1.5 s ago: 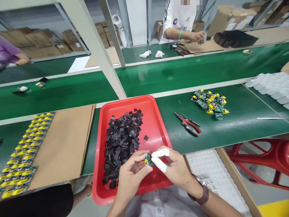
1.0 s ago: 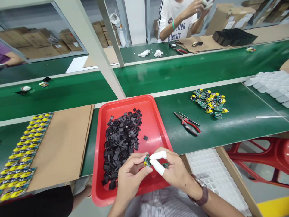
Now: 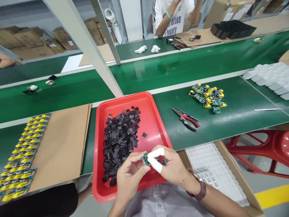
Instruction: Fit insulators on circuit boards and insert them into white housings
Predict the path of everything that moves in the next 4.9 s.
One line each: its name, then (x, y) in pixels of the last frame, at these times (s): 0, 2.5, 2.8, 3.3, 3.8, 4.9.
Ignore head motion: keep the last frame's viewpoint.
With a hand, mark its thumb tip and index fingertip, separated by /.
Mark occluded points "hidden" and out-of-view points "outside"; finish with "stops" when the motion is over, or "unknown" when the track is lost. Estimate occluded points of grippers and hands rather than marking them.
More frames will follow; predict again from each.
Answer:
green circuit board with yellow transformer: (145, 159) (218, 104) hidden hidden hidden hidden
green circuit board with yellow transformer: hidden (153, 155) (155, 158) (131, 158) (140, 156) (144, 159)
black square insulator: (144, 135) (144, 135) (144, 135) (142, 143) (142, 157) hidden
right hand: (151, 160)/(148, 162) (217, 98)/(218, 98) (161, 134)/(157, 129) (145, 143)/(141, 143) (148, 157)/(142, 155) (151, 160)/(146, 161)

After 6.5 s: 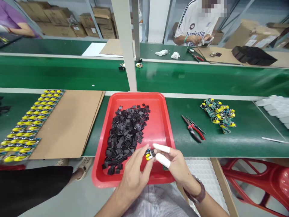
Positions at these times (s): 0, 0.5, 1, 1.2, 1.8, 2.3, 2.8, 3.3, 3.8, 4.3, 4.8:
green circuit board with yellow transformer: (149, 155) (145, 155) (151, 155) (153, 162) (151, 159) (155, 164) (154, 162) (152, 162) (151, 162) (147, 157) (178, 124)
black square insulator: (153, 153) (146, 151) (152, 151) (152, 152) (153, 154) (157, 161) (156, 159) (154, 158) (151, 156) (147, 154) (175, 121)
left hand: (150, 160)/(151, 147) (142, 158)/(144, 149) (146, 160)/(152, 154) (149, 164)/(159, 156) (151, 164)/(154, 151) (154, 167)/(162, 156) (153, 166)/(163, 154) (150, 166)/(161, 154) (150, 168)/(153, 155) (144, 161)/(148, 152) (175, 127)/(177, 120)
right hand: (155, 158)/(152, 148) (146, 162)/(146, 151) (152, 161)/(150, 149) (155, 160)/(154, 155) (158, 160)/(156, 159) (158, 164)/(157, 162) (158, 163)/(157, 159) (157, 162)/(156, 159) (155, 161)/(154, 157) (149, 167)/(149, 153) (206, 135)/(221, 123)

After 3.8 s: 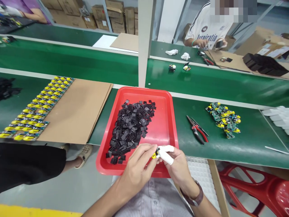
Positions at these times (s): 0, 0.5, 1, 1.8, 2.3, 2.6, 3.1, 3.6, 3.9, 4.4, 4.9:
green circuit board with yellow transformer: (156, 154) (153, 149) (186, 121) (209, 106) (211, 112) (210, 112) (217, 118) (217, 127) (219, 127) (245, 120) (253, 119)
black square insulator: (156, 149) (152, 146) (183, 119) hidden hidden hidden hidden hidden hidden hidden hidden
white plastic housing: hidden hidden hidden outside (250, 98) (241, 103) (232, 113) (233, 113) (239, 111) (275, 106) (285, 107)
left hand: (153, 160)/(159, 147) (149, 153)/(154, 144) (182, 124)/(185, 117) (205, 110)/(208, 107) (218, 107)/(228, 91) (202, 113)/(212, 113) (195, 122)/(205, 124) (199, 121)/(207, 117) (202, 120)/(210, 118) (214, 124)/(223, 119) (215, 124)/(228, 120)
right hand: (160, 154)/(159, 151) (153, 158)/(155, 145) (211, 136)/(227, 126) (269, 102)/(275, 99) (218, 111)/(215, 110) (212, 116)/(208, 109) (215, 123)/(216, 114) (212, 130)/(216, 122) (218, 132)/(212, 124) (227, 132)/(236, 120) (230, 131)/(236, 122)

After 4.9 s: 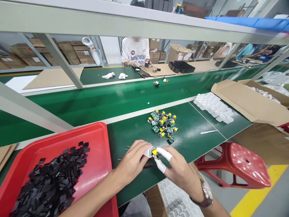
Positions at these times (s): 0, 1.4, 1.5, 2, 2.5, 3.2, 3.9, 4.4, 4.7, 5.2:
green circuit board with yellow transformer: (155, 153) (152, 156) (153, 157) (131, 119) (124, 105) (138, 105) (138, 105) (138, 105) hidden hidden
white plastic housing: (149, 152) (153, 155) (154, 155) (163, 129) (125, 105) (138, 106) stops
white plastic housing: hidden hidden hidden hidden (220, 113) (140, 142) (127, 157) (124, 156) (129, 156) (131, 157)
green circuit board with yellow transformer: hidden hidden hidden hidden hidden hidden (147, 145) (145, 149) (137, 158) (135, 160)
left hand: (148, 155)/(153, 148) (151, 159)/(154, 153) (151, 160)/(155, 154) (149, 138)/(151, 136) (128, 106)/(125, 101) (138, 144)/(140, 138) (134, 154)/(137, 144) (134, 155)/(136, 145) (138, 155)/(140, 147) (137, 156)/(139, 142)
right hand: (160, 159)/(156, 150) (157, 158)/(156, 148) (156, 159)/(155, 146) (191, 127)/(191, 123) (213, 112)/(211, 110) (154, 130)/(151, 129) (150, 144)/(147, 134) (151, 149)/(148, 143) (149, 161)/(146, 148) (152, 160)/(148, 148)

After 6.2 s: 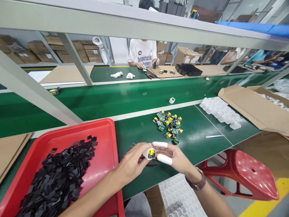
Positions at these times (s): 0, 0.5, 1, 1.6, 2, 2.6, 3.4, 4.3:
white plastic housing: (150, 154) (162, 129) (130, 103) (197, 92) stops
green circuit board with yellow transformer: (151, 154) (162, 129) (129, 103) (144, 104) stops
white plastic housing: hidden hidden (235, 118) (153, 135) (135, 163) (132, 163) (140, 157) (176, 126)
green circuit board with yellow transformer: hidden hidden hidden hidden (155, 143) (149, 154) (145, 159) (175, 125)
left hand: (147, 157)/(151, 146) (152, 140)/(155, 139) (131, 102)/(125, 99) (143, 141)/(144, 134) (137, 154)/(137, 143) (139, 156)/(139, 142) (143, 156)/(148, 147) (153, 136)/(155, 137)
right hand: (157, 159)/(152, 144) (173, 135)/(175, 128) (227, 114)/(226, 113) (161, 130)/(160, 124) (155, 140)/(151, 137) (155, 148)/(152, 139) (154, 161)/(149, 151) (200, 119)/(201, 116)

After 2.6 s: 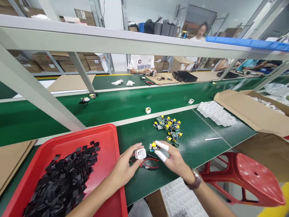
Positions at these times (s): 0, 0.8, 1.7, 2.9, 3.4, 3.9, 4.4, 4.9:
white plastic housing: (140, 154) (146, 148) (175, 126) (170, 122) (141, 108) (153, 105) stops
green circuit board with yellow transformer: (153, 146) (151, 145) (173, 125) hidden (141, 107) (153, 105) stops
white plastic housing: hidden hidden hidden (185, 135) (159, 144) (159, 144) (150, 145) (145, 151)
green circuit board with yellow transformer: hidden hidden hidden (172, 134) (171, 135) (166, 140) (162, 145) (161, 149)
left hand: (141, 158)/(141, 145) (146, 159)/(150, 149) (154, 140)/(157, 141) (152, 129)/(151, 130) (135, 118)/(132, 109) (161, 154)/(161, 138) (150, 150)/(154, 142) (147, 155)/(148, 147)
right hand: (157, 151)/(154, 142) (157, 163)/(152, 152) (199, 122)/(199, 119) (191, 141)/(186, 136) (173, 140)/(170, 134) (169, 139)/(164, 137) (160, 148)/(161, 139) (163, 151)/(159, 145)

